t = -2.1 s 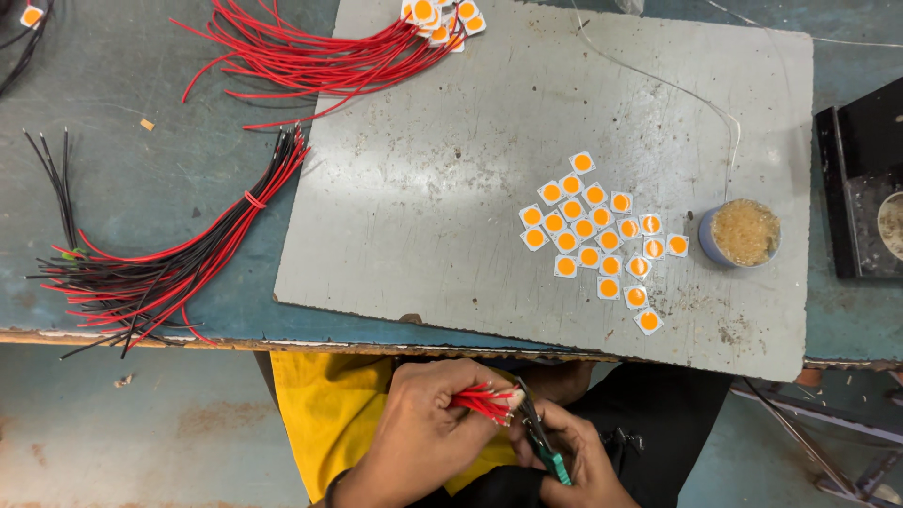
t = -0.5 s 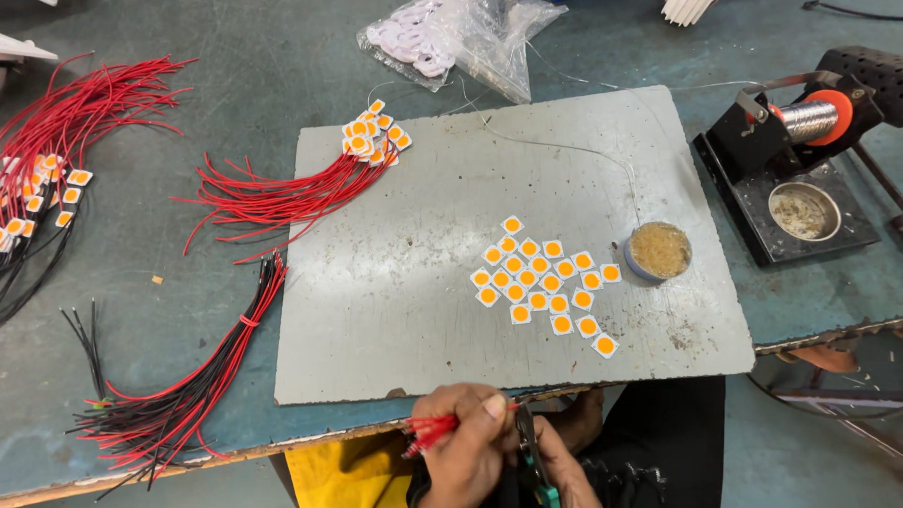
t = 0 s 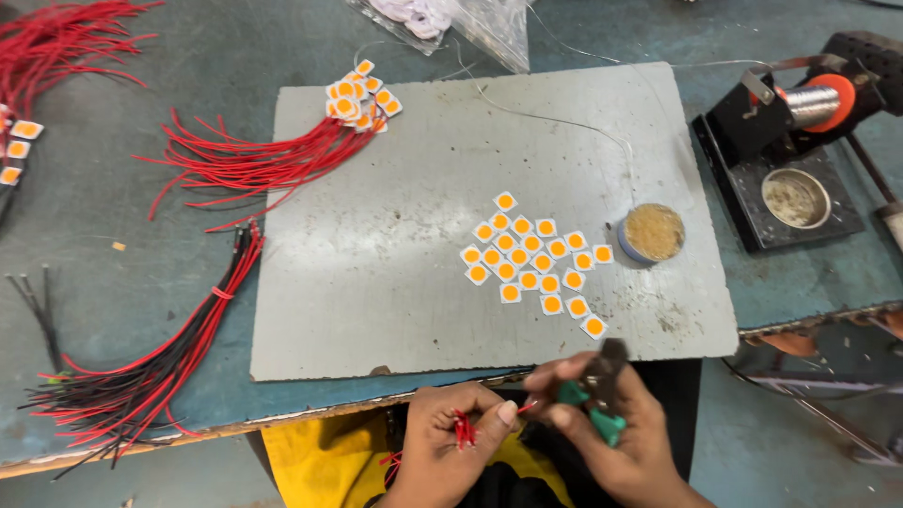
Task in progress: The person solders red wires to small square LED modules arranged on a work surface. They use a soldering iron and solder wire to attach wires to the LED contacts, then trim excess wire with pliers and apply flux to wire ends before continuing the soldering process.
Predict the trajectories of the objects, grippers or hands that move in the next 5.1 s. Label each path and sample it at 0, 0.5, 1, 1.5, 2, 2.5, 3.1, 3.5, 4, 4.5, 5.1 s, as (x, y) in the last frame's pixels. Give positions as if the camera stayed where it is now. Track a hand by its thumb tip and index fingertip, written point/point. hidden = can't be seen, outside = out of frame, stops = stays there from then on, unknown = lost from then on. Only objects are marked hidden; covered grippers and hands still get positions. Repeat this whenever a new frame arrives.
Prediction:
bunch of red wires: (464, 430) (461, 410) (456, 385) (456, 378) (451, 389) (452, 391) (465, 392) (475, 384) (495, 378) (516, 381) (512, 390)
green-handled cutting pliers: (598, 398) (593, 407) (729, 282) (632, 53) (633, 66) (620, 71) stops
left hand: (507, 411)/(505, 428) (509, 405)/(511, 426) (490, 385)/(496, 420) (482, 372)/(492, 406) (476, 398)/(487, 429) (471, 406)/(475, 445) (489, 401)/(497, 434) (497, 391)/(506, 421) (517, 377)/(521, 395) (530, 406)/(548, 374) (500, 392)/(530, 434)
right hand: (558, 414)/(561, 373) (544, 412)/(559, 389) (656, 271)/(688, 234) (584, 97)/(608, 22) (583, 80)/outside (625, 367)/(601, 340) (567, 388)/(558, 379) (565, 389)/(554, 378) (545, 377)/(528, 356) (521, 384)/(518, 377) (528, 377)/(524, 382)

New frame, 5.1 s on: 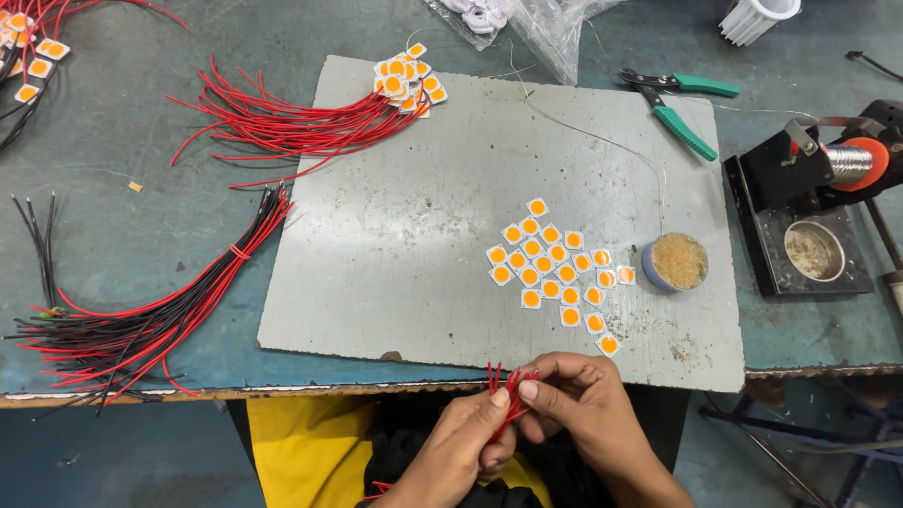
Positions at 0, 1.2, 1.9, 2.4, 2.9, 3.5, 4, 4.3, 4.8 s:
bunch of red wires: (509, 397) (505, 386) (496, 376) (498, 388) (497, 398) (516, 381) (517, 383) (504, 382) (504, 381)
left hand: (499, 397)/(522, 443) (488, 389)/(515, 423) (487, 395)/(479, 402) (509, 399)/(505, 388) (522, 406)/(525, 392) (512, 394)/(528, 401) (510, 398)/(524, 396) stops
right hand: (528, 386)/(522, 391) (515, 389)/(498, 375) (495, 384)/(492, 346) (514, 381)/(510, 366) (525, 394)/(526, 374) (517, 397)/(514, 347) (517, 388)/(502, 376) (511, 392)/(494, 371) (518, 387)/(503, 382)

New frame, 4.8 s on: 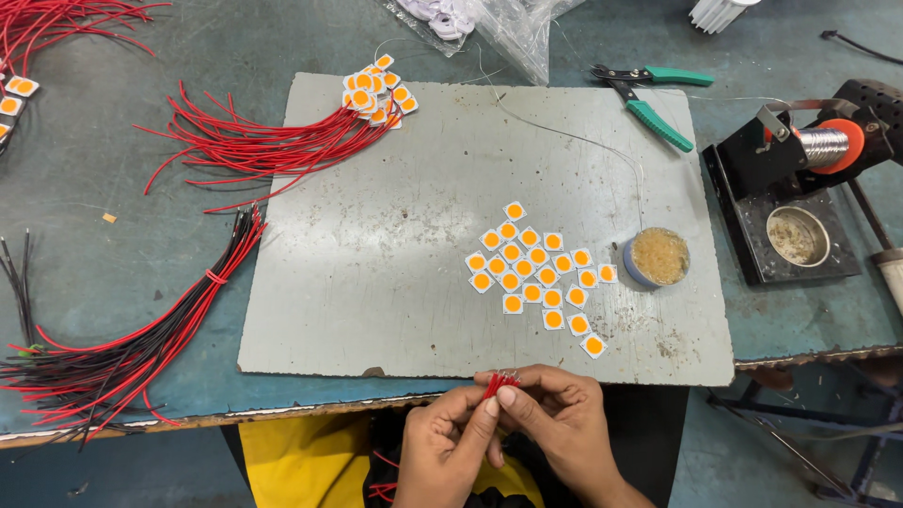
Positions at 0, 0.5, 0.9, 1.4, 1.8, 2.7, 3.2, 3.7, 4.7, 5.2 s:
bunch of red wires: (495, 387) (493, 390) (495, 391) (501, 389) (496, 403) (507, 436) (507, 420) (521, 441) (515, 431) (515, 429)
small blue flux tub: (657, 258) (657, 258) (657, 258) (657, 258) (657, 258) (657, 258) (675, 266) (570, 382) (555, 398) (559, 391)
left hand: (495, 404)/(511, 397) (493, 404)/(508, 398) (493, 402)/(508, 395) (500, 406)/(514, 405) (502, 410)/(508, 416) (509, 439)/(515, 430) (499, 423)/(504, 450) (513, 441)/(500, 475) (513, 424)/(484, 452) (510, 422)/(482, 452)
right hand: (509, 392)/(495, 388) (513, 394)/(501, 390) (515, 390)/(513, 383) (511, 394)/(511, 348) (512, 398)/(506, 371) (637, 323)/(764, 241) (641, 303)/(764, 223) (556, 412)/(663, 379) (544, 417)/(648, 409) (545, 407)/(653, 406)

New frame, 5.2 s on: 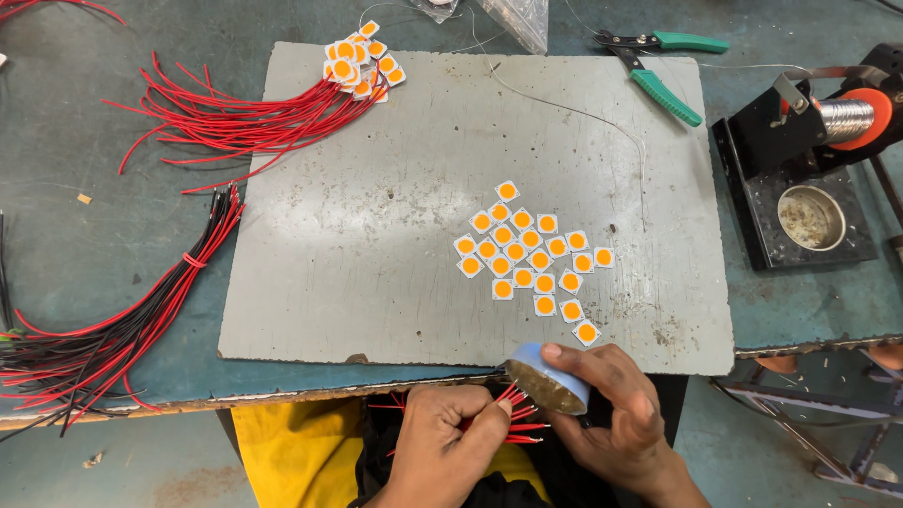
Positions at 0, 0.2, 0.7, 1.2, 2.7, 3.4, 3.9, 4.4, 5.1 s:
small blue flux tub: (547, 380) (550, 377) (555, 382) (550, 400) (555, 394) (559, 389) (550, 395) (545, 399) (556, 386)
right hand: (537, 392)/(643, 398) (542, 391)/(646, 392) (545, 396)/(665, 397) (544, 403)/(667, 416) (543, 404)/(676, 410) (553, 401)/(677, 400) (542, 406)/(666, 401) (536, 413)/(663, 407) (554, 398)/(677, 392)

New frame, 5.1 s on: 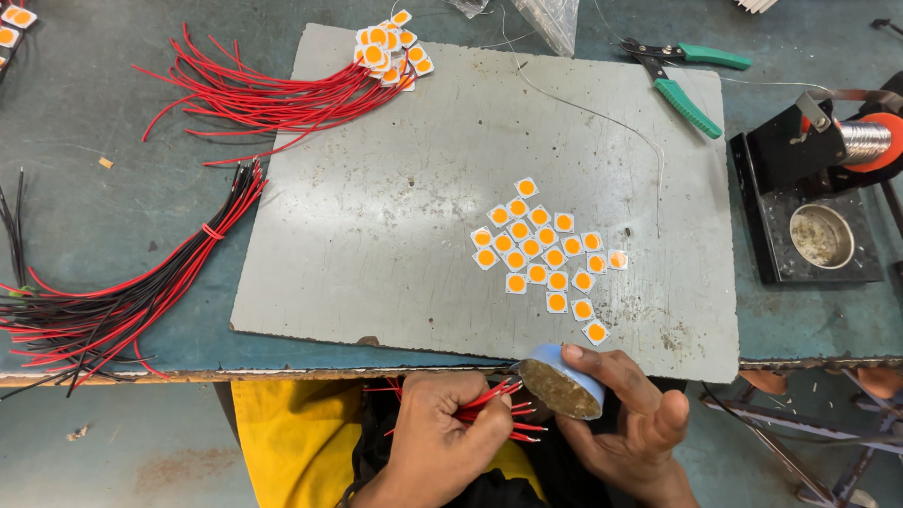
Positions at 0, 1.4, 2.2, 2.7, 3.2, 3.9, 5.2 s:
left hand: (500, 402)/(458, 423) (510, 407)/(508, 393) (495, 415)/(462, 421) (497, 413)/(483, 411) (495, 417)/(467, 421) (490, 413)/(450, 422) (495, 434)/(498, 395)
right hand: (555, 397)/(685, 394) (559, 395)/(702, 400) (548, 405)/(684, 413) (554, 404)/(690, 402) (557, 404)/(696, 406) (561, 403)/(699, 400) (573, 425)/(723, 325)

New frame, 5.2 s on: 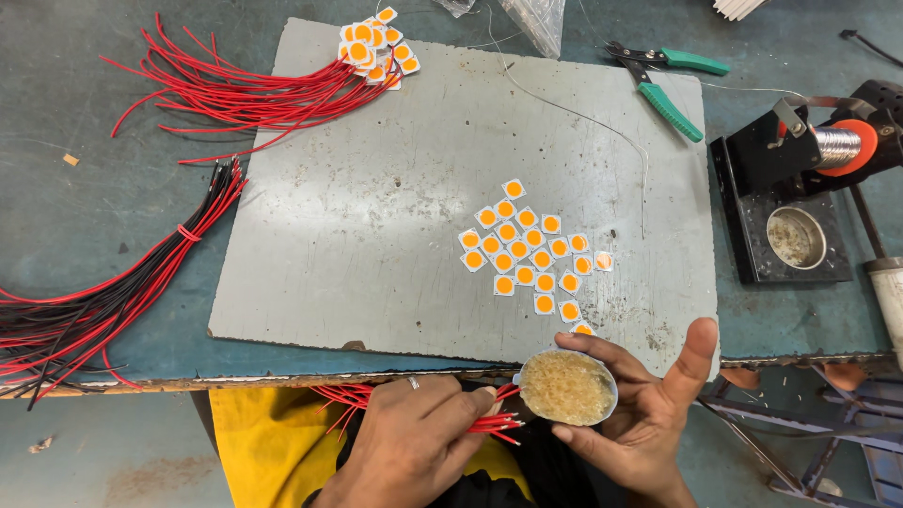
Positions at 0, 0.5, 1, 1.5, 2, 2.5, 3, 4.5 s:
bunch of red wires: (483, 419) (457, 402) (459, 401) (455, 404) (459, 402) (460, 402) (451, 399) (443, 386)
small blue flux tub: (566, 387) (587, 377) (557, 382) (549, 390) (541, 401) (546, 394) (547, 393) (555, 382)
left hand: (483, 436)/(486, 398) (478, 416)/(461, 407) (476, 413)/(462, 412) (466, 424)/(432, 426) (472, 419)/(445, 425) (475, 419)/(449, 426) (472, 414)/(466, 420) (483, 393)/(469, 399)
right hand: (561, 426)/(705, 324) (574, 409)/(733, 338) (546, 412)/(690, 371) (539, 419)/(684, 379) (526, 425)/(669, 401) (535, 413)/(678, 398) (534, 410)/(675, 401) (546, 410)/(686, 385)

